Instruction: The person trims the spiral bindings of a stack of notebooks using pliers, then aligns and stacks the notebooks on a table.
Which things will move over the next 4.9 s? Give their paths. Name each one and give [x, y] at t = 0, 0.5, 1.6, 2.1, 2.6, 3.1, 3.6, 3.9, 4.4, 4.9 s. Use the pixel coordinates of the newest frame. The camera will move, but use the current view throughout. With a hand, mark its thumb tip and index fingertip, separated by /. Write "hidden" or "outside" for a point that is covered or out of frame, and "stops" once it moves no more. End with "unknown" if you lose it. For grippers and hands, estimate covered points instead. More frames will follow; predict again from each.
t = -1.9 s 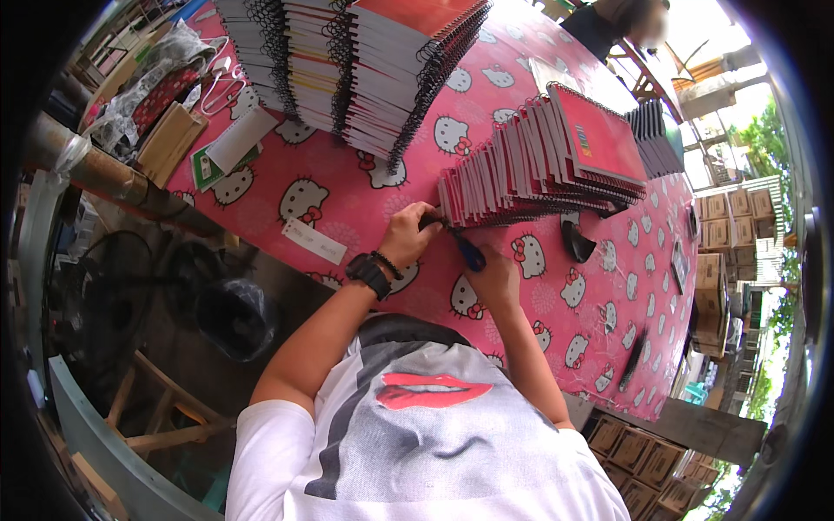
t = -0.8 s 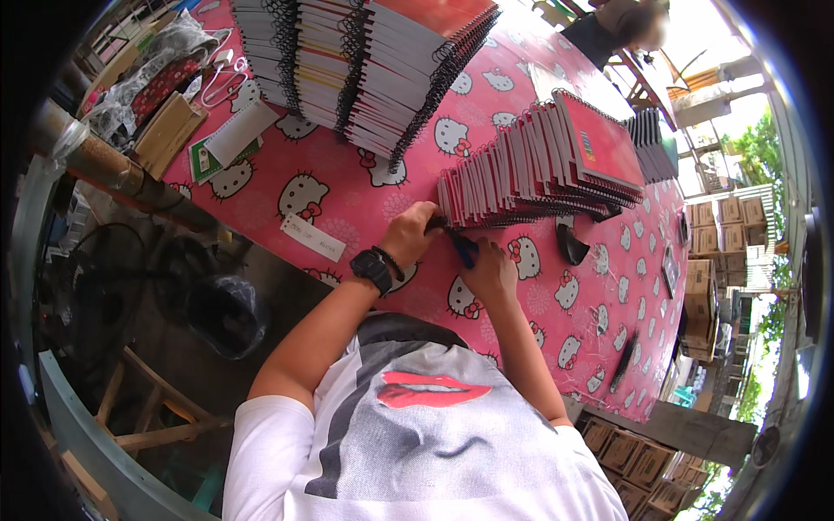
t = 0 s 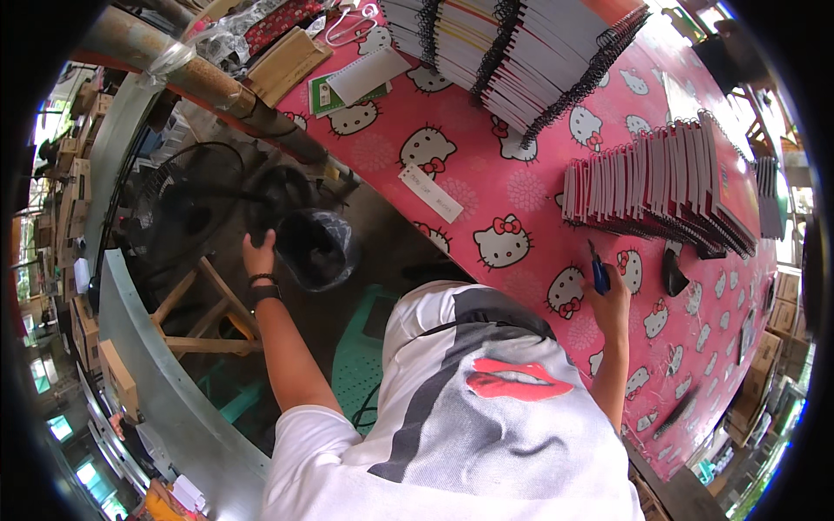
blue-handled cutting pliers: [598, 270] [613, 287] [657, 262] [677, 253] [662, 257] [648, 257] [642, 249] [649, 248] [645, 252] [638, 254]
left hand: [271, 230]/[248, 233] [726, 205]/[744, 144] [704, 227]/[735, 163] [701, 222]/[732, 162] [696, 222]/[736, 168] [681, 204]/[738, 167] stops
right hand: [584, 282]/[599, 267] [594, 309]/[624, 268] [630, 291]/[671, 253] [650, 269]/[701, 257] [649, 273]/[666, 238] [655, 277]/[640, 234] [643, 268]/[645, 232] [626, 267]/[673, 245] [624, 269]/[665, 250] [617, 271]/[648, 240]

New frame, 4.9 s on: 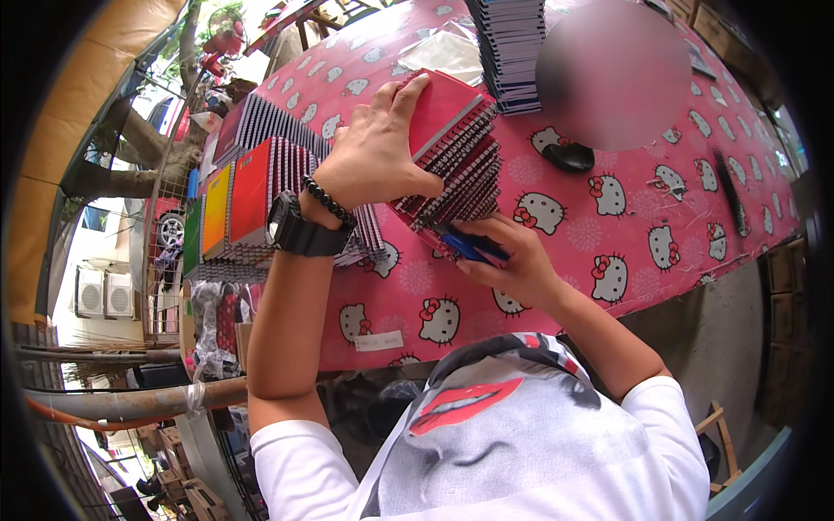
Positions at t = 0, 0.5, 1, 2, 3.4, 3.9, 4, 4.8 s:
blue-handled cutting pliers: [465, 244] [463, 250] [463, 258] [462, 247] [455, 251] [462, 264] [461, 267] [472, 250]
right hand: [466, 274]/[459, 225] [470, 272]/[466, 230] [470, 282]/[452, 254] [472, 264]/[469, 222] [464, 269]/[459, 229] [466, 278]/[452, 261] [469, 282]/[463, 247] [478, 270]/[475, 232]

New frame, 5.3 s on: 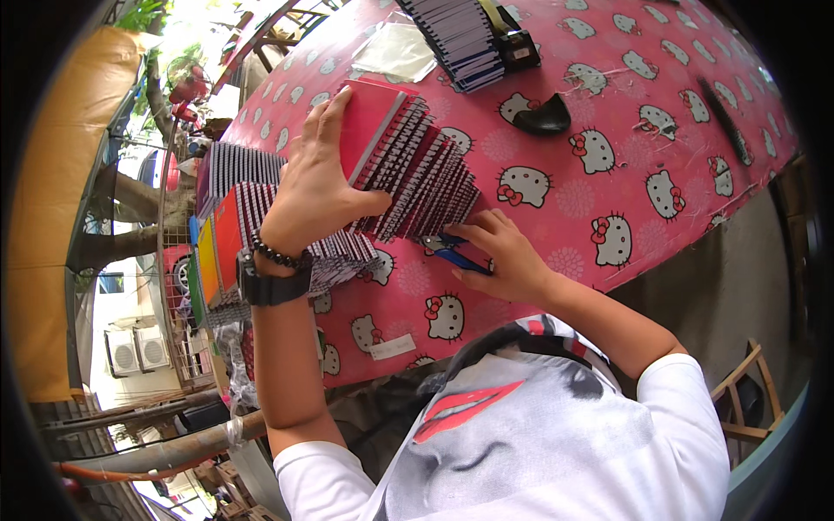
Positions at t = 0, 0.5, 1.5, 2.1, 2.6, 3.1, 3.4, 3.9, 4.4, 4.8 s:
blue-handled cutting pliers: [452, 250] [448, 249] [450, 254] [454, 255] [458, 257] [459, 253] [460, 252] [456, 256] [466, 257] [470, 257]
right hand: [462, 273]/[450, 234] [463, 269]/[449, 229] [459, 274]/[448, 238] [465, 277]/[452, 233] [465, 281]/[455, 251] [465, 270]/[454, 243] [465, 273]/[457, 239] [463, 275]/[452, 243] [474, 275]/[462, 243] [477, 274]/[467, 241]

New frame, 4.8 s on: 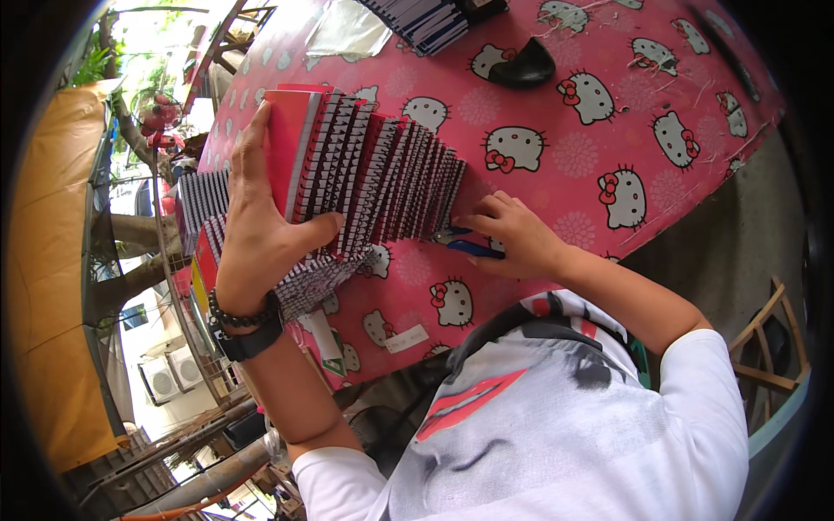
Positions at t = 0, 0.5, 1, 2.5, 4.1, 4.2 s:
right hand: [478, 258]/[460, 224] [469, 252]/[464, 250] [467, 260]/[450, 227] [483, 256]/[467, 225] [480, 260]/[462, 229] [479, 261]/[462, 230]

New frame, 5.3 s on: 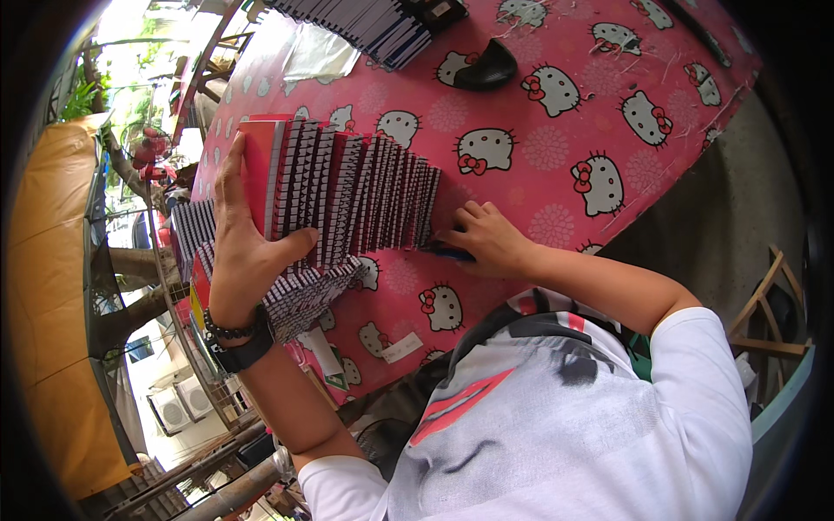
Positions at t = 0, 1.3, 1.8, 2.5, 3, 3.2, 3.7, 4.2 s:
blue-handled cutting pliers: [448, 250] [436, 245] [443, 247] [507, 194] [518, 191] stops
left hand: [306, 234]/[243, 137] [305, 236]/[244, 139] [308, 234]/[245, 137] [232, 303]/[193, 271] [400, 266]/[378, 252] [399, 264]/[373, 255] [390, 267]/[362, 260] [384, 274]/[354, 269]
right hand: [461, 260]/[444, 239] [447, 255]/[450, 247] [457, 262]/[453, 239] [510, 216]/[506, 176] [563, 111]/[557, 96] [608, 99]/[599, 91] [592, 107]/[585, 101] [589, 107]/[584, 99]

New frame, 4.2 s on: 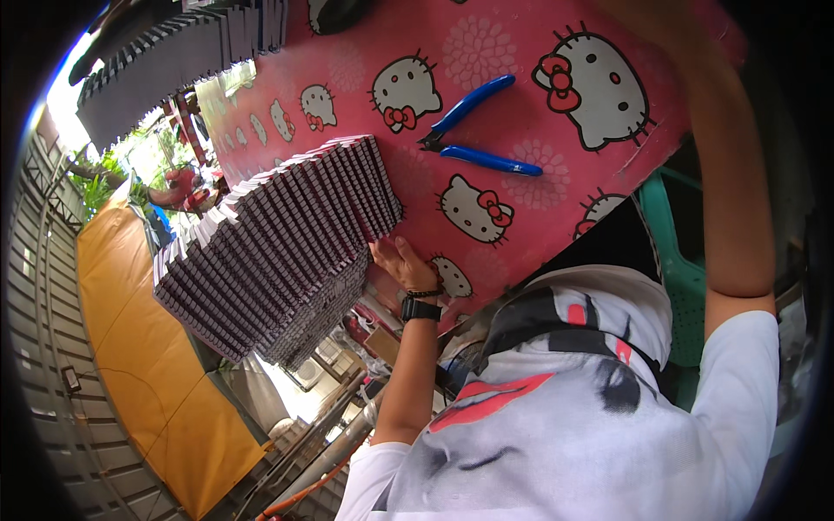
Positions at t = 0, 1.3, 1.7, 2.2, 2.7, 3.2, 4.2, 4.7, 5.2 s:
stack of pink-red spiral notebooks: [280, 238] [280, 238] [280, 238] [274, 249] [269, 249] [273, 236] [220, 125] [207, 89] [206, 69]
left hand: [397, 239]/[372, 238] [407, 236]/[387, 235] [407, 234]/[388, 236] [408, 216]/[399, 210] [394, 214]/[388, 202] [403, 207]/[389, 192] [341, 102]/[318, 109] [311, 70]/[294, 79] [326, 65]/[282, 77]
right hand: outside outside outside [491, 13]/[464, 10] [388, 219]/[389, 160] [383, 214]/[387, 147] [381, 96]/[367, 83] [389, 126]/[370, 117] [391, 113]/[373, 108]

